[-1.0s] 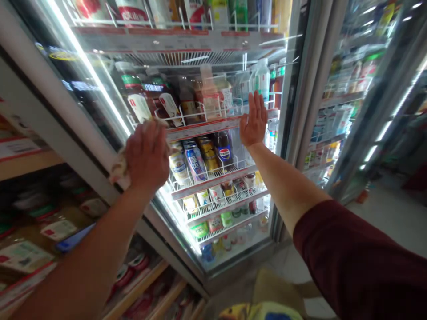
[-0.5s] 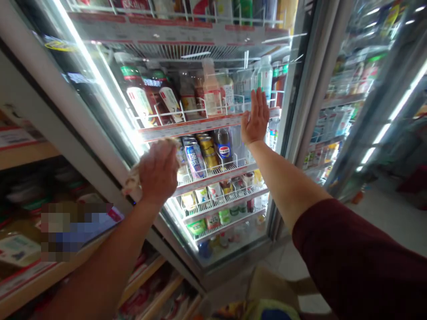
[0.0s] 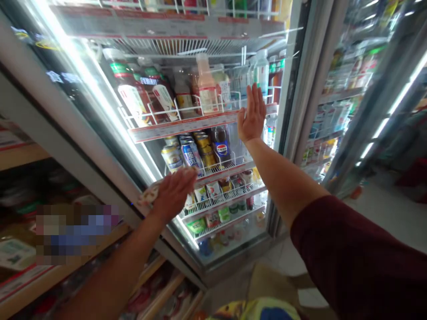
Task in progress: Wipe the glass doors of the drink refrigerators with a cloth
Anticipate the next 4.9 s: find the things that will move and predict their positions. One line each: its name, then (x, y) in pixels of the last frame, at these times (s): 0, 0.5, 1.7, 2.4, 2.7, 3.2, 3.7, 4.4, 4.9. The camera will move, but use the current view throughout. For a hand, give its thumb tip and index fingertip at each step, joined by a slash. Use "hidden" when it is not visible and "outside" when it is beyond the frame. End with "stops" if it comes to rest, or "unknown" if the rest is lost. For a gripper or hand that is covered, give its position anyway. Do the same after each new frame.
beige patterned cleaning cloth: (155, 193) (163, 188) (170, 136) (181, 141) (219, 103) (203, 107) (220, 98) (233, 71) (228, 98)
left hand: (182, 186)/(197, 173) (189, 185)/(208, 175) (200, 135)/(211, 118) (207, 138)/(225, 126) (217, 118)/(224, 93) (213, 109)/(208, 110) (171, 130)/(166, 102) (173, 138)/(169, 106) (178, 137)/(166, 106)
right hand: (243, 111)/(246, 90) (243, 111)/(245, 89) (242, 111)/(244, 90) (243, 111)/(245, 89) (231, 107)/(231, 83) (211, 130)/(196, 105) (220, 110)/(211, 87) (243, 70)/(234, 37) (224, 114)/(217, 95)

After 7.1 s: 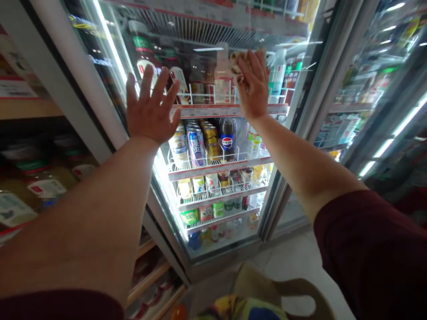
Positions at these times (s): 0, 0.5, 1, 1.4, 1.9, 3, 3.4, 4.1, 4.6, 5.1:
beige patterned cleaning cloth: (244, 69) (262, 101) (271, 129) (259, 120) (250, 126) (239, 93) (233, 90) (238, 73) (250, 97) (239, 122)
left hand: (183, 114)/(181, 83) (179, 118)/(181, 82) (181, 119)/(179, 80) (184, 119)/(179, 79) (182, 117)/(179, 80) (180, 114)/(181, 82) (172, 109)/(164, 74) (164, 107)/(153, 73) (161, 102)/(149, 71) (167, 110)/(152, 74)
right hand: (238, 82)/(235, 66) (259, 108)/(257, 94) (269, 132)/(268, 118) (257, 121)/(253, 109) (247, 130)/(239, 119) (232, 106)/(229, 90) (225, 107)/(221, 88) (229, 92)/(228, 74) (242, 113)/(243, 96) (235, 131)/(231, 116)

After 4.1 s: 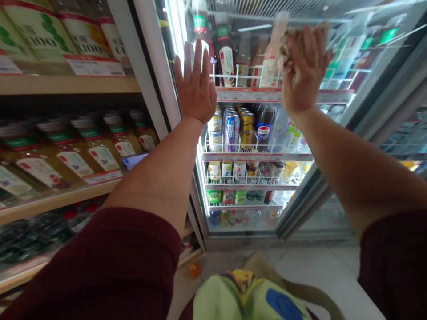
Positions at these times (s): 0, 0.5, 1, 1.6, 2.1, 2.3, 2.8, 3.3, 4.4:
beige patterned cleaning cloth: (298, 46) (306, 77) (284, 107) (265, 128) (277, 110) (298, 113) (287, 139) (284, 163) (279, 146)
left hand: (212, 86)/(208, 50) (209, 81)/(204, 48) (215, 89)/(207, 50) (214, 90)/(210, 50) (217, 85)/(205, 50) (219, 88)/(205, 49) (222, 88)/(203, 49) (217, 90)/(201, 48) (214, 154)/(217, 140)
right hand: (281, 70)/(284, 48) (291, 96)/(296, 76) (277, 117)/(275, 100) (262, 135)/(251, 127) (274, 117)/(266, 105) (291, 118)/(288, 102) (284, 142)/(278, 131) (284, 164)/(278, 156) (275, 153)/(271, 141)

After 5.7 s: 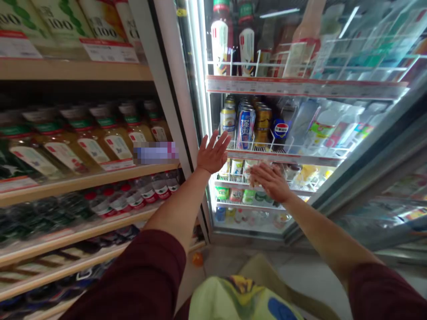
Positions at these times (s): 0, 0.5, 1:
beige patterned cleaning cloth: (260, 174) (261, 173) (265, 165)
right hand: (260, 177)/(249, 172) (259, 178)/(249, 173) (263, 171)/(256, 163)

